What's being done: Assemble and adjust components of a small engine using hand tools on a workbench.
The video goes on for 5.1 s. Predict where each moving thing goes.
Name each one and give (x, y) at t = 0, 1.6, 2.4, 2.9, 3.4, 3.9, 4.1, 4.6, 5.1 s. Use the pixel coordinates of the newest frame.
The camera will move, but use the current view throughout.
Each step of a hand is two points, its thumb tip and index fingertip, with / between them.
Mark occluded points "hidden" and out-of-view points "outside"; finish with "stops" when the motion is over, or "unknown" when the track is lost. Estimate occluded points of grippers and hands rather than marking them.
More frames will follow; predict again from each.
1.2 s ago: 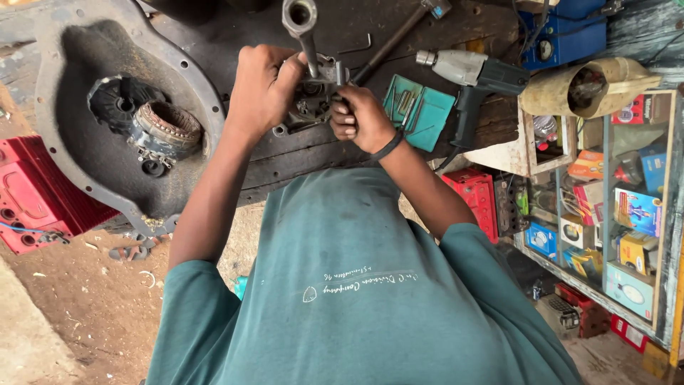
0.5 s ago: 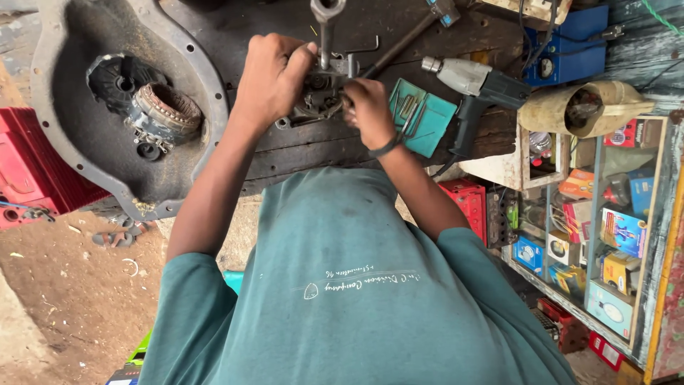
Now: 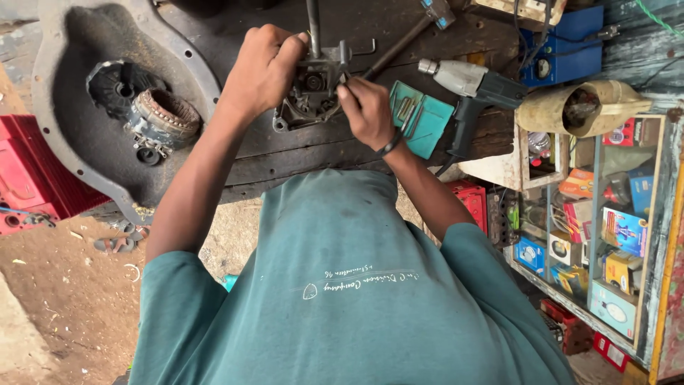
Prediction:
steel bearing puller with long hex-head screw: (317, 60) (324, 67) (324, 66) (314, 62) (307, 71) (309, 71) (310, 72) (311, 73) (315, 68)
left hand: (302, 32)/(288, 63) (310, 44)/(296, 67) (309, 43)/(295, 67) (305, 51)/(292, 68) (297, 59)/(290, 66) (287, 58)/(283, 77) (292, 61)/(286, 73) (297, 62)/(292, 73) (301, 51)/(294, 73)

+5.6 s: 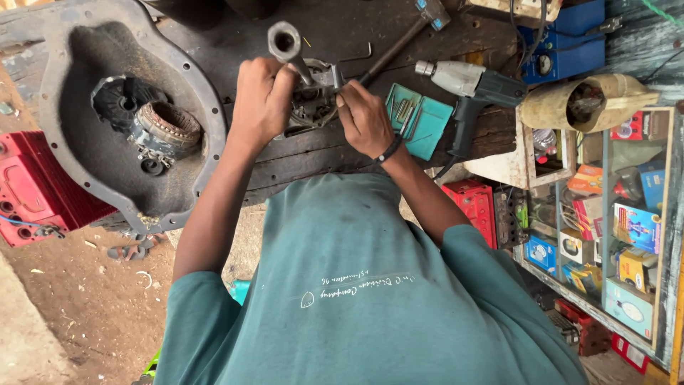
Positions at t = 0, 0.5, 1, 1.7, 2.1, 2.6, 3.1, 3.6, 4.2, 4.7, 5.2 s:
steel bearing puller with long hex-head screw: (311, 79) (311, 81) (312, 82) (311, 90) (321, 91) (318, 88) (312, 86) (311, 86) (312, 92) (311, 87) (311, 82)
left hand: (293, 66)/(287, 85) (292, 71)/(291, 84) (289, 74)/(291, 86) (290, 84)/(285, 89) (294, 73)/(292, 90) (295, 73)/(290, 91) (293, 69)/(286, 91) (293, 77)/(288, 94) (292, 73)/(289, 93) (295, 74)/(287, 95) (283, 58)/(283, 98)
right hand: (339, 96)/(344, 100) (341, 93)/(339, 110) (339, 96)/(338, 113) (330, 108)/(336, 113) (334, 104)/(335, 114) (336, 100)/(339, 106) (338, 100)/(340, 112) (332, 104)/(335, 121) (331, 108)/(335, 108) (337, 82)/(331, 75) (335, 81)/(330, 79)

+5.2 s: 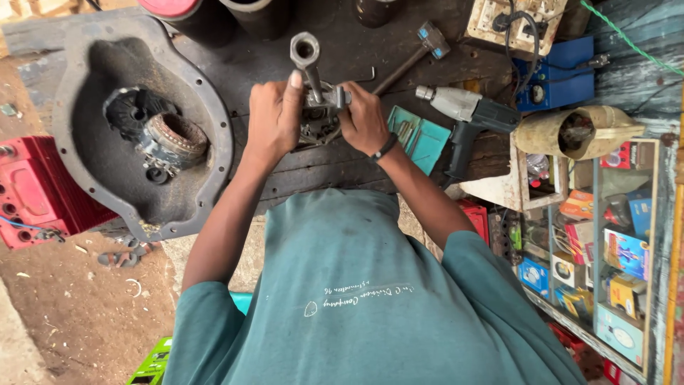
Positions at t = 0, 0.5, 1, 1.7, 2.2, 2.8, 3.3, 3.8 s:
steel bearing puller with long hex-head screw: (320, 97) (322, 98) (323, 99) (318, 106) (310, 88) (312, 93) (302, 96) (299, 95)
left hand: (297, 74)/(293, 111) (297, 75)/(294, 112) (295, 85)/(297, 110) (327, 122)/(297, 68) (313, 124)/(299, 103) (327, 107)/(305, 65) (321, 107)/(319, 82) (321, 108)/(319, 83)
right hand: (342, 97)/(337, 95) (334, 95)/(338, 102) (336, 98)/(337, 93) (329, 119)/(313, 96) (336, 107)/(312, 71) (352, 107)/(338, 56) (330, 96)/(330, 90) (327, 93)/(333, 91)

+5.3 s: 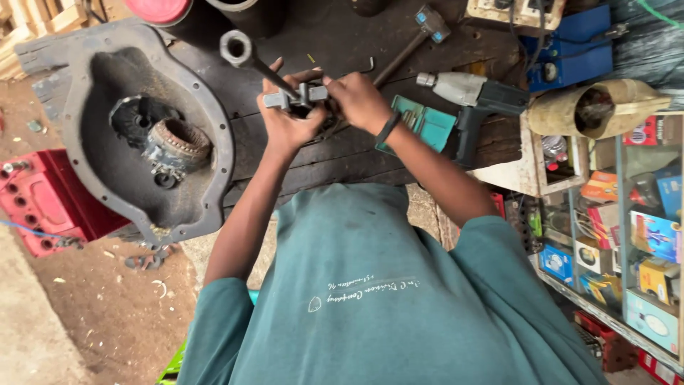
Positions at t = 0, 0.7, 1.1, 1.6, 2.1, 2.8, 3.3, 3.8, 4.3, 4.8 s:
left hand: (321, 105)/(316, 87) (321, 106)/(316, 90) (322, 109)/(316, 93) (323, 110)/(320, 97) (328, 108)/(322, 94) (336, 111)/(317, 51) (326, 106)/(319, 98) (325, 109)/(319, 90) stops
right hand: (324, 79)/(339, 98) (326, 100)/(333, 95) (329, 96)/(334, 94) (331, 96)/(337, 93) (328, 87)/(338, 95) (327, 97)/(329, 91) (329, 95)/(329, 87) (330, 81)/(336, 95) (330, 85)/(337, 88) (328, 84)/(336, 83)

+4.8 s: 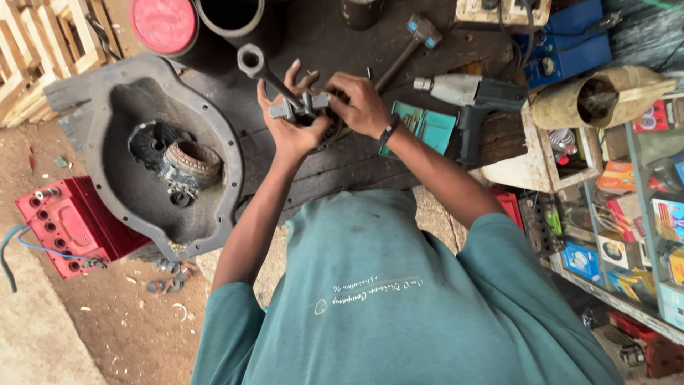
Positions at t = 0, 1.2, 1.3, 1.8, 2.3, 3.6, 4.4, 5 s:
right hand: (323, 95)/(331, 93) (322, 92)/(334, 109) (325, 94)/(336, 104) (320, 92)/(329, 107) (324, 96)/(334, 107) (332, 121)/(340, 113) (332, 123)/(336, 137) (331, 117)/(337, 130)

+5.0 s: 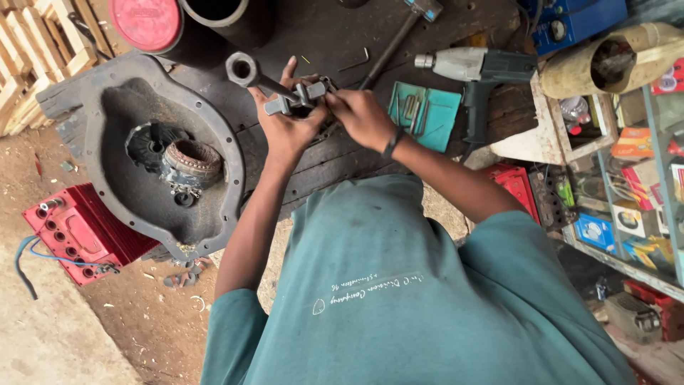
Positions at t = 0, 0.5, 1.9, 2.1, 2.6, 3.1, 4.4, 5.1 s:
left hand: (324, 102)/(313, 90) (320, 99)/(304, 87) (313, 103)/(288, 74) (311, 102)/(288, 73) (319, 105)/(298, 76) (320, 105)/(297, 74) (324, 106)/(303, 75) (323, 113)/(294, 66)

